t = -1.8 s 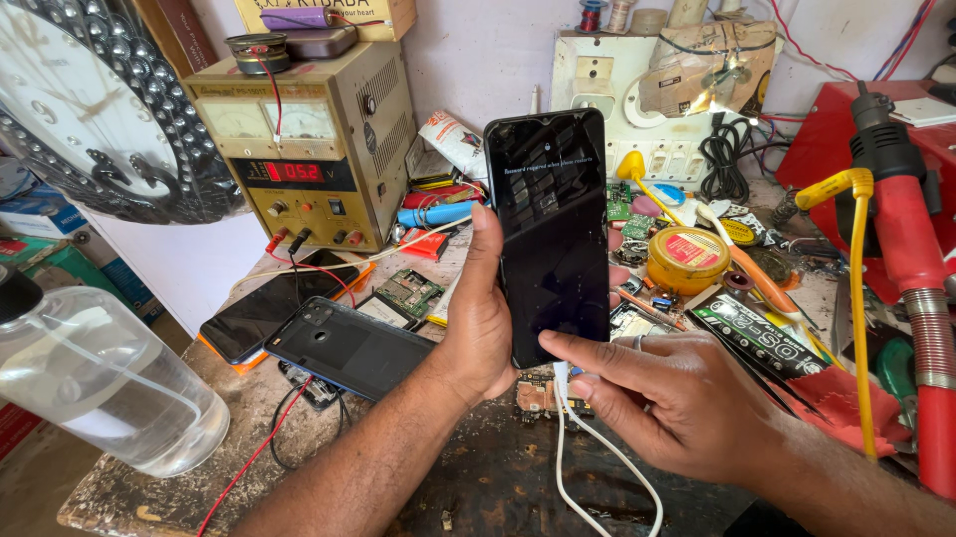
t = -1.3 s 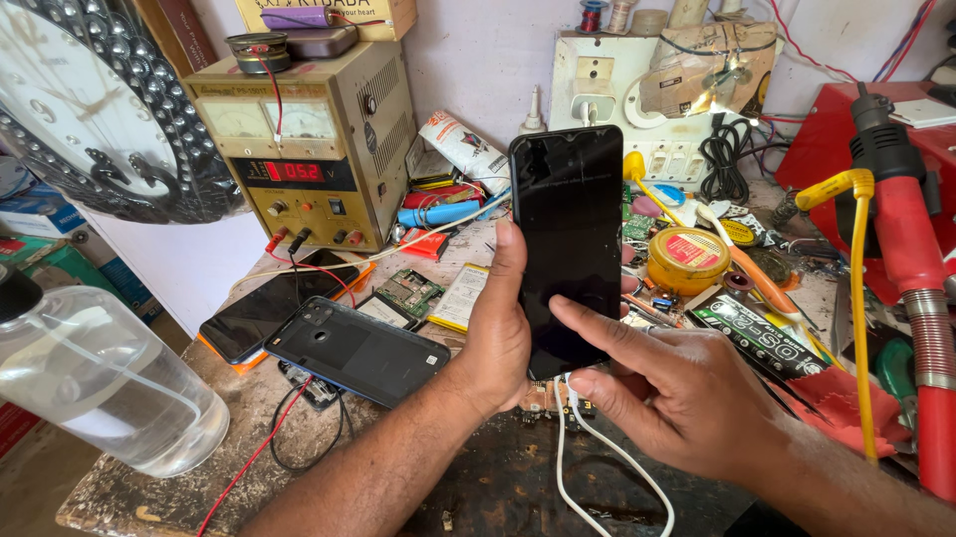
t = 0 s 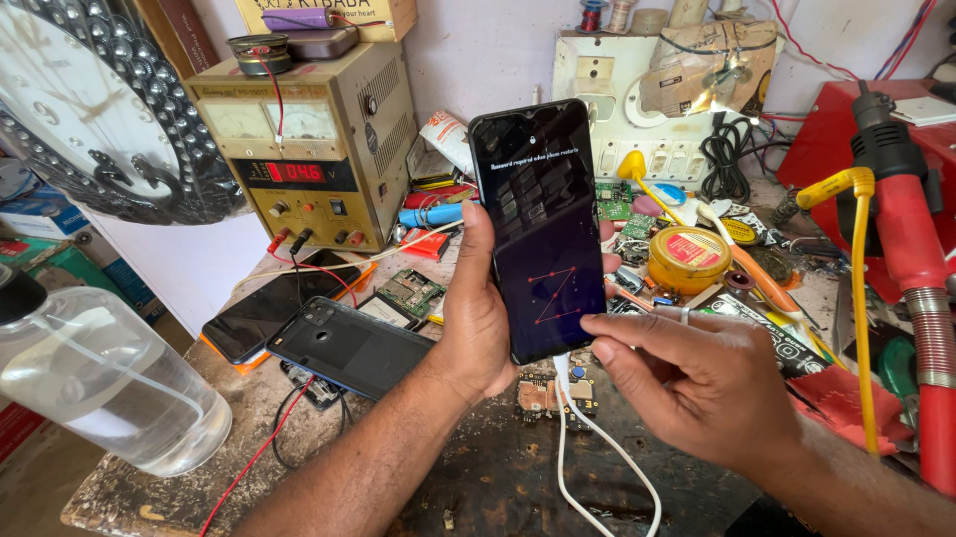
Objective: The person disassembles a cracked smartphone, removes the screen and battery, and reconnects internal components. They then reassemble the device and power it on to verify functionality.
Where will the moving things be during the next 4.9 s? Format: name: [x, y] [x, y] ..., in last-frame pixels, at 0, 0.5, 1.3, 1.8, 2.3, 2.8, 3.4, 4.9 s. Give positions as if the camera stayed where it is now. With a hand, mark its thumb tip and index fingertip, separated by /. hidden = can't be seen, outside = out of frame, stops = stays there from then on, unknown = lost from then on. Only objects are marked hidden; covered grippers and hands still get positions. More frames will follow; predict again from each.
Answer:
black smartphone with open back: [539, 231] [544, 233] [571, 248] [551, 237] [537, 229] [536, 230] [537, 230] [549, 237]
left hand: [463, 206]/[586, 205] [467, 208]/[591, 210] [497, 217]/[605, 231] [478, 208]/[594, 214] [459, 202]/[584, 205] [460, 201]/[588, 206] [463, 206]/[578, 203] [476, 210]/[592, 213]
right hand: [603, 352]/[594, 318] [596, 363]/[583, 325] [590, 368]/[570, 315] [598, 353]/[586, 306] [601, 359]/[591, 329] [599, 361]/[589, 333] [607, 349]/[617, 245] [568, 407]/[545, 329]

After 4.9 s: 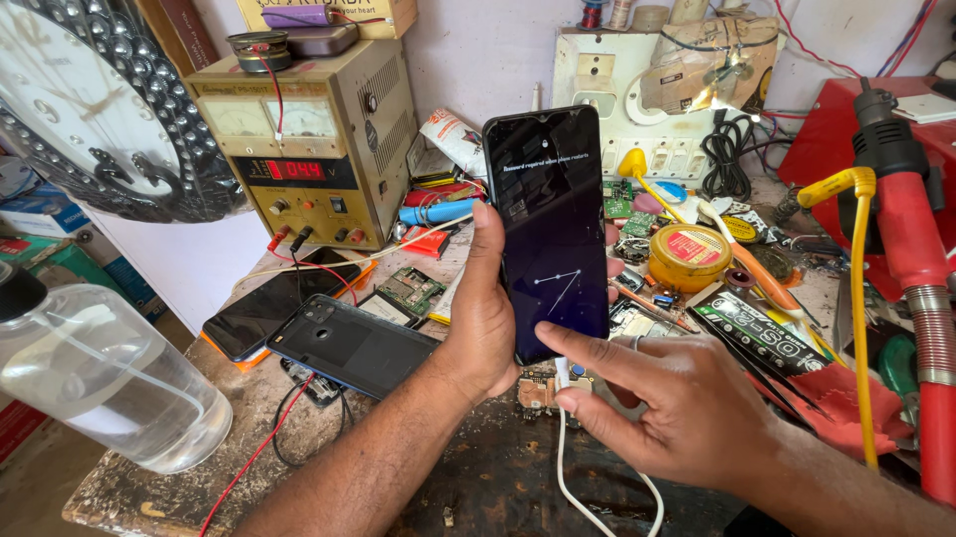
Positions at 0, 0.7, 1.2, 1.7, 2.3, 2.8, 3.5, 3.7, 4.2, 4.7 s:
black smartphone with open back: [548, 234] [536, 227] [538, 228] [539, 229] [590, 212] [548, 243] [503, 225] [493, 225] [517, 204] [537, 199]
white phone battery with yellow edges: hidden hidden hidden hidden hidden [549, 252] [504, 238] [494, 237] hidden hidden
phone motherboard with copper shield: hidden hidden hidden hidden hidden [552, 166] [511, 161] [499, 161] hidden hidden
white charging cable: [563, 415] [567, 403] [567, 405] [566, 406] [598, 391] [546, 412] [496, 389] [486, 384] [506, 389] [495, 422]
left hand: [476, 207]/[592, 211] [460, 199]/[585, 199] [460, 201]/[585, 204] [460, 197]/[587, 201] [532, 222]/[548, 212] [540, 264]/[601, 267] [491, 225]/[540, 228] [441, 205]/[525, 225] [572, 282]/[486, 194] [574, 278]/[468, 185]
right hand: [567, 405]/[544, 327] [606, 345]/[598, 317] [601, 353]/[593, 327] [598, 360]/[584, 331] [600, 333]/[595, 295] [606, 330]/[600, 299] [629, 268]/[621, 242] [611, 290]/[603, 269] [605, 297]/[597, 280] [608, 296]/[599, 283]

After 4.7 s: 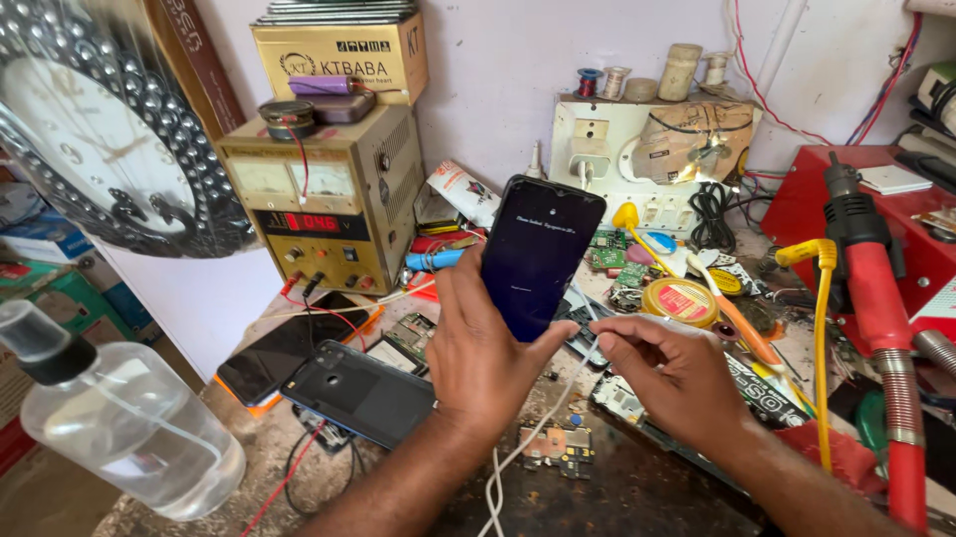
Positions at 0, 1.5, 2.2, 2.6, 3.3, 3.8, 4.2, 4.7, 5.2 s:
black smartphone with open back: [538, 257] [605, 384] [583, 340] [584, 347] [576, 352] [572, 347] [549, 289] [548, 330] [546, 324]
white phone battery with yellow edges: hidden [607, 395] [580, 351] [582, 357] [582, 363] [576, 360] [584, 353] [686, 305] [689, 299]
phone motherboard with copper shield: hidden [607, 310] [582, 273] [577, 274] [575, 282] [571, 278] [553, 269] [539, 262] [541, 257]
white charging cable: [497, 470] outside [589, 516] [600, 524] [591, 521] [579, 520] [571, 513] [573, 499] [564, 497]
left hand: [572, 329]/[475, 243] [596, 422]/[641, 404] [541, 332]/[623, 356] [537, 321]/[624, 341] [542, 331]/[617, 349] [531, 314]/[617, 341] [525, 312]/[606, 334] [503, 291]/[594, 310] [503, 283]/[584, 306]
right hand: [604, 345]/[595, 331] [632, 358]/[639, 338] [608, 364]/[625, 372] [620, 354]/[638, 365] [592, 398]/[641, 404] [605, 368]/[618, 393] [619, 359]/[660, 398] [729, 283]/[753, 279] [717, 282]/[712, 275]

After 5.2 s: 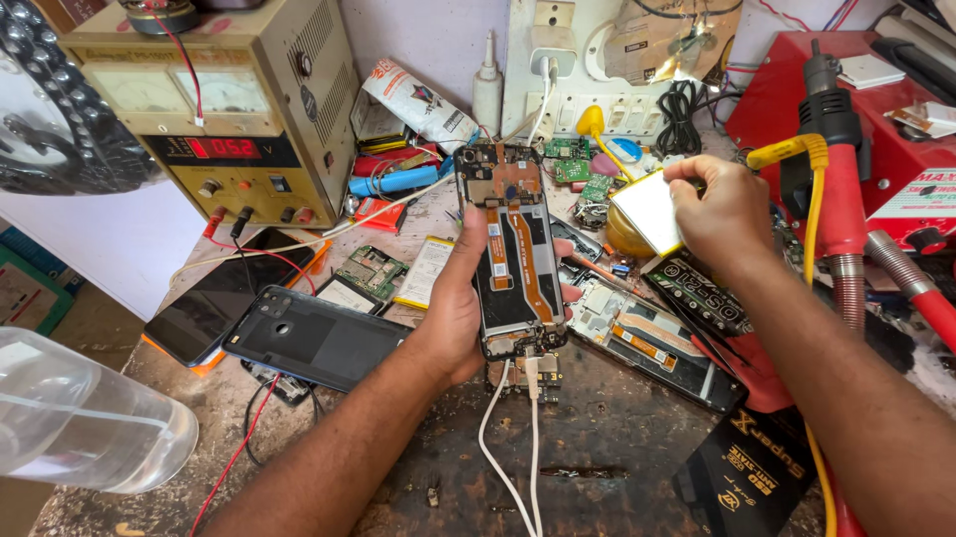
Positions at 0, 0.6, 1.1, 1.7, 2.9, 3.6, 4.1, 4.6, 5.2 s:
black smartphone with open back: [511, 251] [527, 262] [546, 273] [552, 281] [551, 269] [548, 258] [544, 263] [540, 260] [538, 252]
phone motherboard with copper shield: [502, 176] [519, 183] [541, 196] [551, 206] [555, 209] [549, 199] [544, 195] [543, 194] [549, 199]
white charging cable: [535, 418] [547, 426] [549, 443] [539, 451] [554, 433] [557, 422] stops
left hand: [462, 209]/[549, 227] [474, 219]/[566, 234] [485, 237]/[580, 248] [530, 248]/[580, 249] [548, 294]/[558, 252] [550, 282]/[559, 238] [546, 276]/[556, 239] [538, 275]/[546, 241] [543, 275]/[551, 218]
right hand: [680, 189]/[675, 182] [550, 246]/[550, 224] [554, 244]/[568, 224] [578, 222]/[572, 169] [570, 246]/[568, 181] [556, 240]/[571, 182] [561, 217]/[577, 146] [543, 219]/[547, 145] [549, 239]/[544, 178]

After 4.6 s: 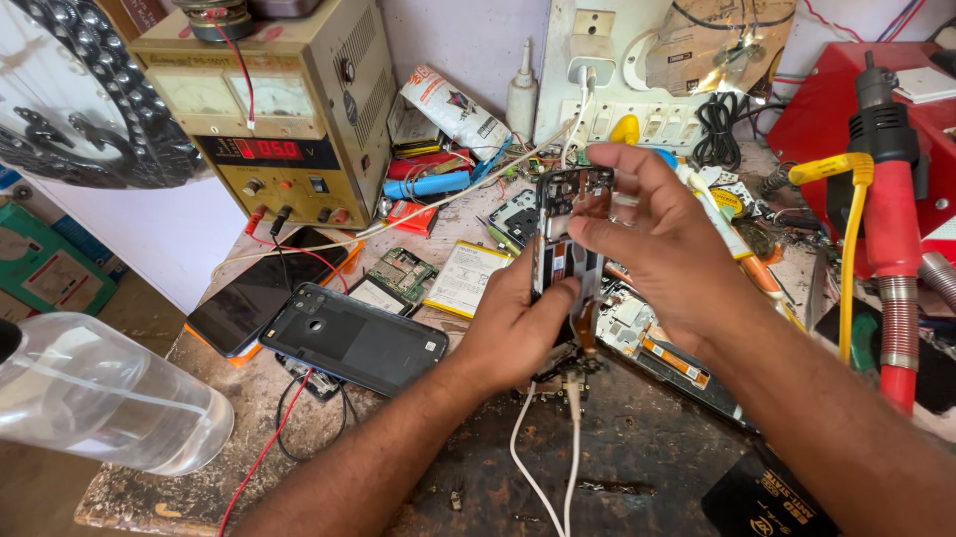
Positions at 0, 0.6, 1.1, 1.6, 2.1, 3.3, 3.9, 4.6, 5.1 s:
black smartphone with open back: [571, 268] [570, 261] [568, 276] [554, 275] [546, 287] [543, 303] [550, 302] [604, 333] [574, 317]
phone motherboard with copper shield: [577, 203] [583, 207] [570, 212] [560, 207] [596, 207] [593, 223] [630, 169] [481, 222] hidden
white charging cable: [577, 436] [579, 434] [585, 447] [578, 448] [584, 463] [576, 478] [580, 481] [583, 515] [565, 513]
left hand: [567, 284]/[577, 249] [575, 284]/[584, 227] [547, 252]/[559, 266] [532, 240]/[550, 263] [522, 226]/[530, 194] [566, 291]/[564, 293] [577, 281]/[572, 283] [617, 302]/[634, 301] [579, 278]/[595, 275]
right hand: [576, 228]/[582, 154] [581, 248]/[579, 187] [589, 257]/[581, 201] [579, 256]/[594, 181] [636, 212]/[633, 190] [593, 249]/[593, 241] [625, 185]/[629, 188] [508, 236]/[506, 215] [518, 229]/[501, 239]

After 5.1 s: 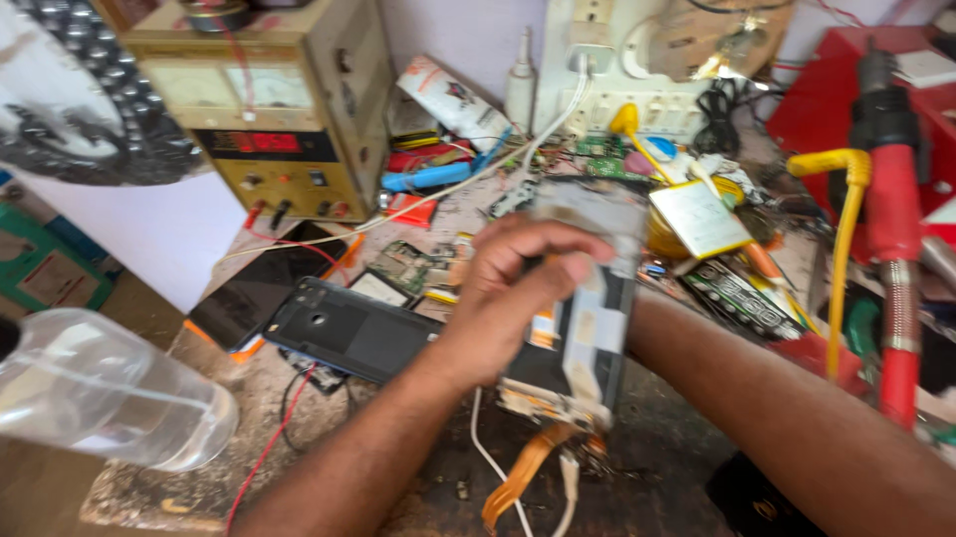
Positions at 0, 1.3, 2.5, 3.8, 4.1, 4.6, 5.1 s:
black smartphone with open back: [577, 306] [500, 248] [547, 303] [543, 318] [549, 312] [546, 310] [558, 299]
phone motherboard with copper shield: hidden hidden [637, 179] [576, 247] [573, 241] [560, 240] [562, 228]
white charging cable: [571, 500] [540, 438] [540, 487] [538, 507] [545, 499] [547, 489] [572, 474]
left hand: [581, 266]/[597, 264] [491, 227]/[460, 137] [548, 276]/[553, 210] [536, 245]/[539, 225] [542, 241]/[564, 229] [527, 241]/[548, 236] [523, 227]/[552, 230]
right hand: [518, 220]/[500, 230] [571, 356]/[585, 349] [662, 191]/[654, 169] [602, 255]/[592, 240] [597, 246]/[594, 220] [604, 236]/[600, 222] [593, 269]/[593, 206]

